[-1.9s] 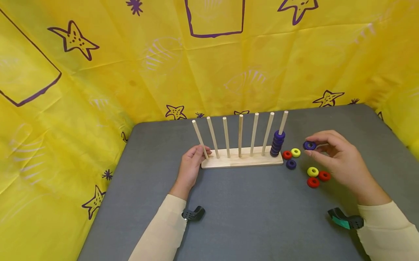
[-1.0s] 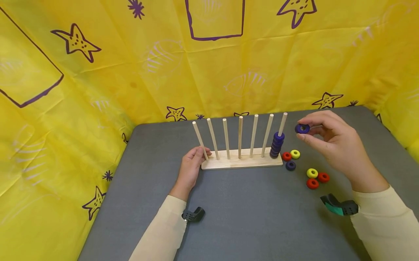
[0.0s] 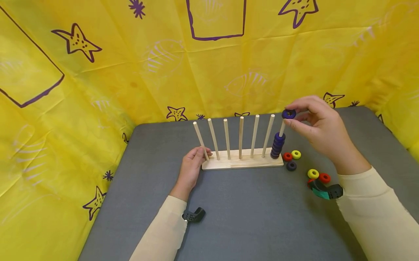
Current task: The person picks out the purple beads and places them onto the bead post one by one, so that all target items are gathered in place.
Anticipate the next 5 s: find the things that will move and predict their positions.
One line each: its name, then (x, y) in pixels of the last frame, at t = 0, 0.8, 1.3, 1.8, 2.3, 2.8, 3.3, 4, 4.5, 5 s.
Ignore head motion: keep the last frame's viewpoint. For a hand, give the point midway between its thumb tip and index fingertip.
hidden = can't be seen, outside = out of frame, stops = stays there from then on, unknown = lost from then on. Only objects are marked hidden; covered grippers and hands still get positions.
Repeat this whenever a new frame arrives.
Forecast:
purple bead: (289, 114) (286, 116) (281, 132) stops
right hand: (287, 117) (284, 119) (285, 119) (298, 113) (310, 119) (309, 134) (302, 148) (291, 163) stops

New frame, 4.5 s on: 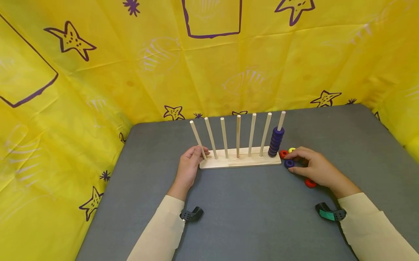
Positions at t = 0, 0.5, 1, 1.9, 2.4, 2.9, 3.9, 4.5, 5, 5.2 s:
purple bead: (289, 164) (290, 163) (292, 158) (293, 154) (294, 149) (295, 146) (296, 120) (287, 111) (284, 111) (283, 112)
right hand: (286, 165) (287, 164) (288, 161) (288, 157) (291, 152) (292, 149) (293, 125) (284, 114) (282, 113) (280, 114)

